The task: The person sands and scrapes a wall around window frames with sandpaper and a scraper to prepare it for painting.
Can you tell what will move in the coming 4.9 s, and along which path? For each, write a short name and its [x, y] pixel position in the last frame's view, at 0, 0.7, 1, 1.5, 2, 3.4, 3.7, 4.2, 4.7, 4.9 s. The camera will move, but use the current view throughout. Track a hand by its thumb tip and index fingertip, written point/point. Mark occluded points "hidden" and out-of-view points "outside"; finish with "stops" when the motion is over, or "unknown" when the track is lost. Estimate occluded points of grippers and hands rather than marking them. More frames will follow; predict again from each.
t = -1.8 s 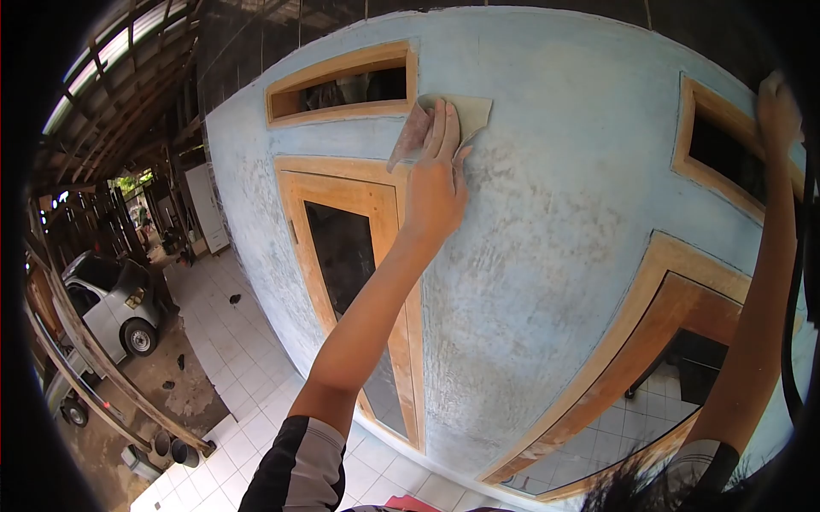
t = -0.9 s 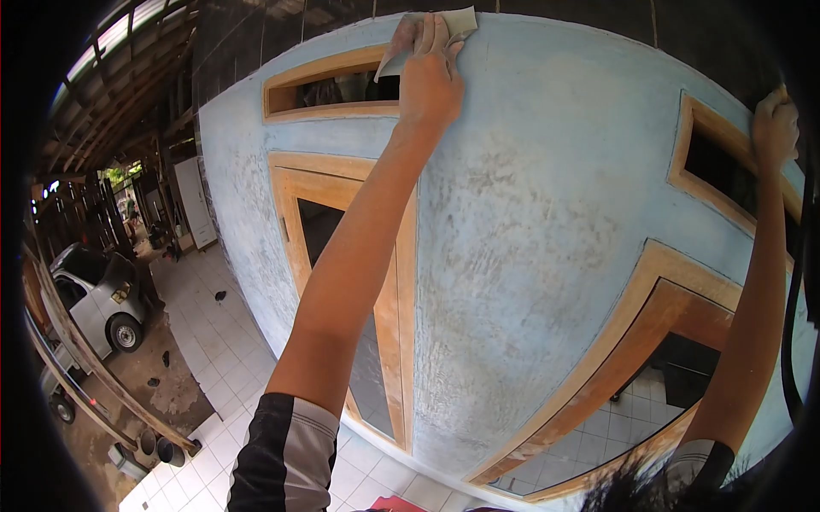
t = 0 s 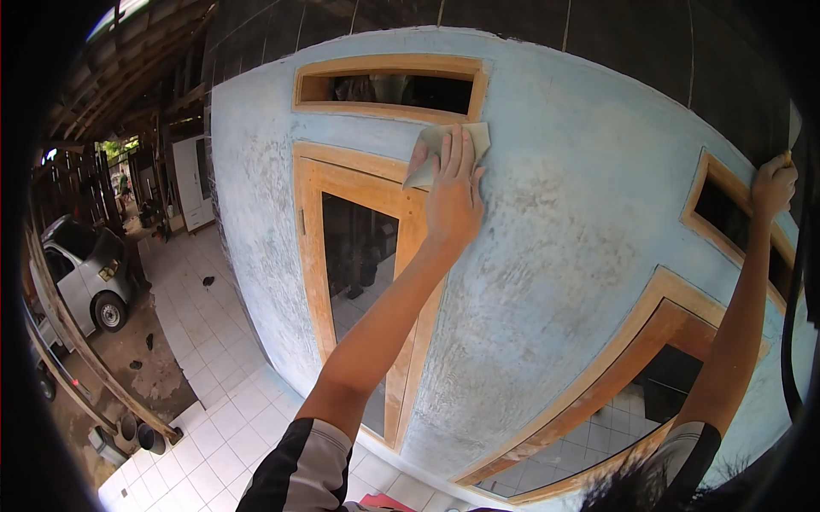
folded sandpaper sheet: [446, 148] [411, 155] [365, 138] [390, 142] [368, 137] [343, 135] [348, 133] [368, 134] [396, 151] [369, 189]
metal scraper with yellow handle: hidden [717, 80] [717, 77] [721, 86] [719, 81] [717, 80] [723, 83] [719, 83] [728, 102] [726, 102]
left hand: [477, 175]/[468, 135] [426, 168]/[416, 135] [385, 145]/[373, 121] [403, 154]/[396, 123] [380, 142]/[373, 118] [375, 141]/[358, 121] [377, 145]/[364, 122] [394, 149]/[382, 124] [408, 159]/[398, 131] [355, 189]/[366, 182]
right hand: [776, 151]/[784, 160] [709, 111]/[723, 113] [707, 112]/[721, 114] [708, 112]/[723, 113] [707, 113]/[723, 116] [707, 110]/[724, 114] [710, 112]/[726, 114] [709, 113]/[726, 114] [711, 117]/[727, 123] [710, 115]/[726, 123]

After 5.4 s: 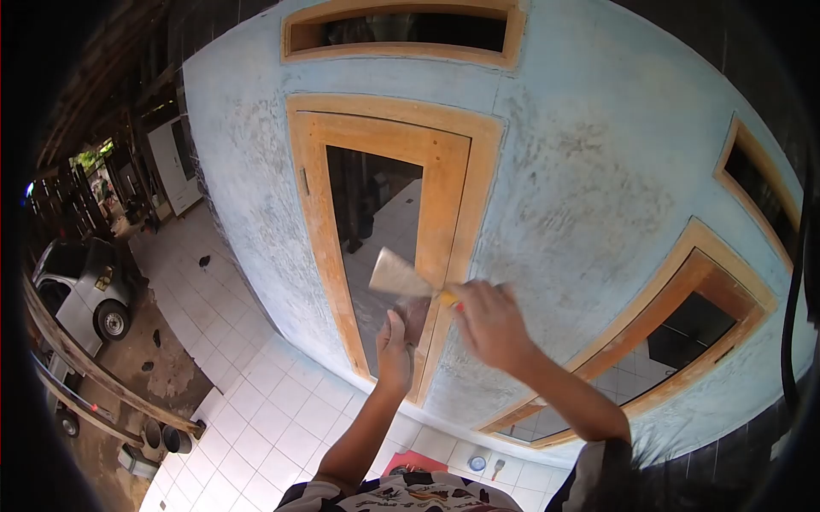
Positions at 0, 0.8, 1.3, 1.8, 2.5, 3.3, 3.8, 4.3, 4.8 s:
folded sandpaper sheet: [411, 319] [427, 388] [601, 282] [729, 122] [666, 78] [700, 79] [682, 100] [647, 146] [703, 123]
metal scraper with yellow handle: [410, 282] [386, 378] [373, 249] [471, 47] [476, 57] [474, 55] [477, 56] stops
left hand: [386, 312]/[408, 303] [397, 378]/[412, 370] [387, 264]/[404, 260] [444, 42]/[464, 24] [447, 58]/[464, 39] [447, 56]/[460, 36] [445, 56]/[461, 37] [449, 54]/[458, 40] [454, 51]/[460, 40]
right hand: [463, 303]/[461, 282] [423, 412]/[423, 381] [583, 301]/[599, 284] [727, 149]/[736, 112] [662, 112]/[655, 70] [679, 105]/[684, 69] [683, 130]/[690, 93] [665, 177]/[662, 129] [697, 174]/[691, 128]

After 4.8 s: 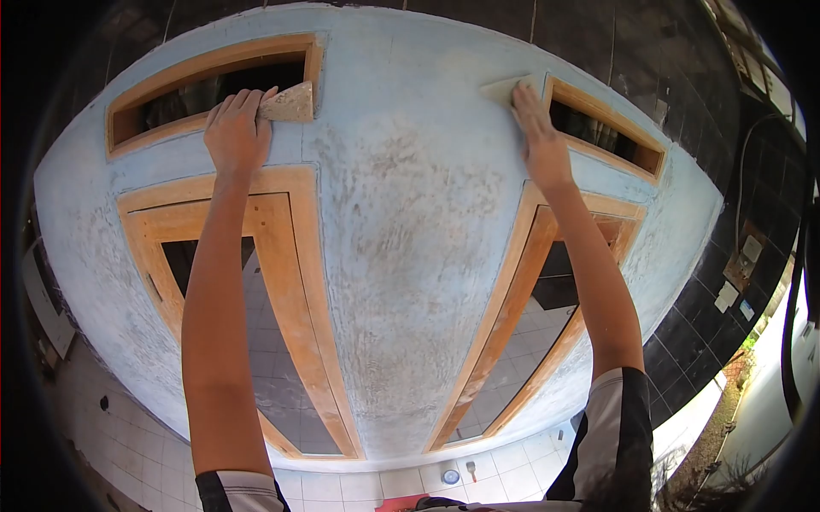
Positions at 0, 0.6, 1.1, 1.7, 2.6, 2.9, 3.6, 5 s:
folded sandpaper sheet: [515, 95] [454, 139] [464, 115] [532, 66] [531, 67] [505, 147] [499, 69] [476, 63]
right hand: [520, 142]/[503, 103] [485, 149]/[470, 110] [492, 148]/[477, 107] [529, 108]/[533, 70] [527, 111]/[531, 70] [512, 178]/[509, 136] [505, 100]/[511, 65] [483, 89]/[488, 57]

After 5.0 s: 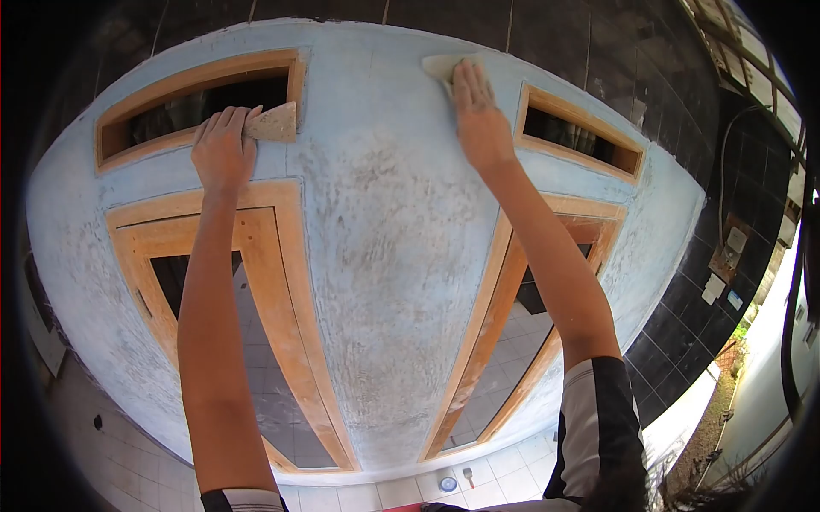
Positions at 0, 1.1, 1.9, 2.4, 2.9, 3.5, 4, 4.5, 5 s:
folded sandpaper sheet: [454, 74] [386, 84] [380, 59] [344, 73] [332, 67] [403, 40] [374, 46] [357, 65] [354, 92]
right hand: [460, 100]/[465, 69] [386, 117]/[388, 79] [394, 93]/[380, 57] [351, 109]/[345, 73] [343, 102]/[338, 69] [395, 85]/[391, 47] [370, 82]/[365, 46] [357, 95]/[346, 59] [358, 124]/[344, 85]

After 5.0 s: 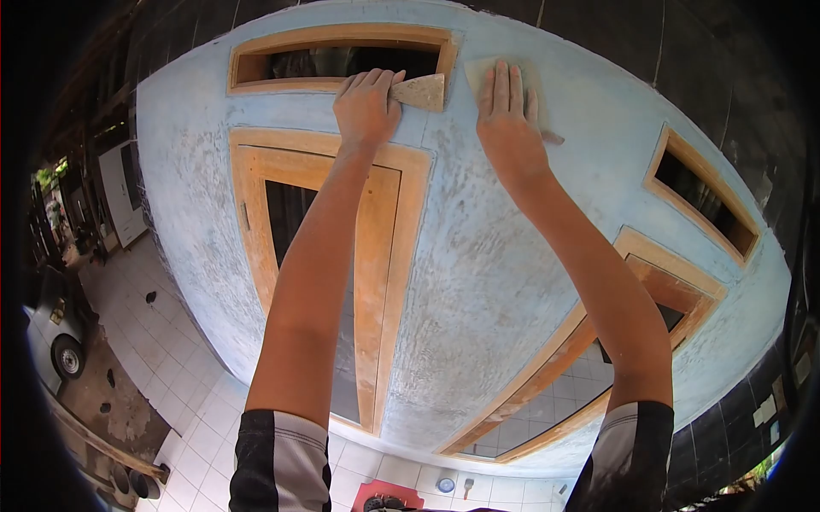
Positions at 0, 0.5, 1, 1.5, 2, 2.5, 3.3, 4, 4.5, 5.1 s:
folded sandpaper sheet: [502, 87] [502, 153] [503, 153] [494, 151] [516, 262] [430, 358] [430, 423] [367, 368] [349, 314] [523, 185]
metal scraper with yellow handle: [418, 92] [416, 93] [417, 93] [416, 93] [344, 198] [381, 396] [438, 392] [686, 276] [696, 216] [699, 211]
left hand: [386, 89]/[397, 76] [392, 84]/[394, 80] [387, 89]/[397, 77] [390, 87]/[396, 79] [340, 193]/[350, 190] [371, 397]/[374, 397] [419, 420]/[425, 410] [364, 387]/[361, 361] [356, 339]/[340, 314] [527, 210]/[556, 193]
right hand: [501, 119]/[494, 78] [501, 182]/[494, 142] [504, 180]/[495, 141] [505, 171]/[496, 132] [515, 289]/[507, 269] [446, 359]/[437, 350] [429, 435]/[421, 427] [691, 236]/[693, 245] [691, 191]/[690, 178] [689, 191]/[683, 180]

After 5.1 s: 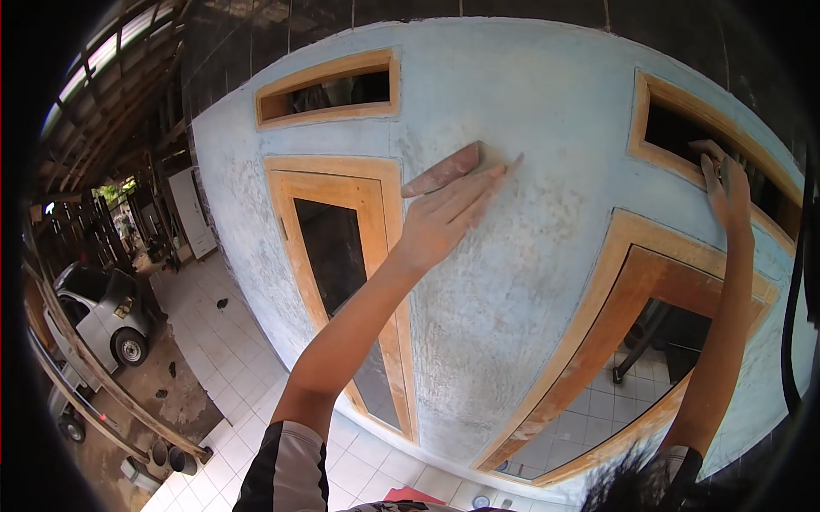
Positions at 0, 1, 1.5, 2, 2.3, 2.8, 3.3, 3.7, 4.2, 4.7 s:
folded sandpaper sheet: [455, 173] [451, 101] [402, 53] [439, 94] [410, 60] [437, 84] [428, 102] [409, 67] [412, 83] [408, 78]
metal scraper with yellow handle: [724, 179] [728, 179] [736, 180] [738, 184] [740, 187] [736, 189] [738, 191] stops
left hand: [471, 199]/[490, 175] [473, 123]/[484, 88] [434, 67]/[428, 35] [449, 102]/[448, 65] [437, 65]/[433, 39] [454, 92]/[450, 56] [444, 119]/[448, 78] [431, 80]/[422, 47] [426, 97]/[421, 58] [419, 96]/[418, 58]

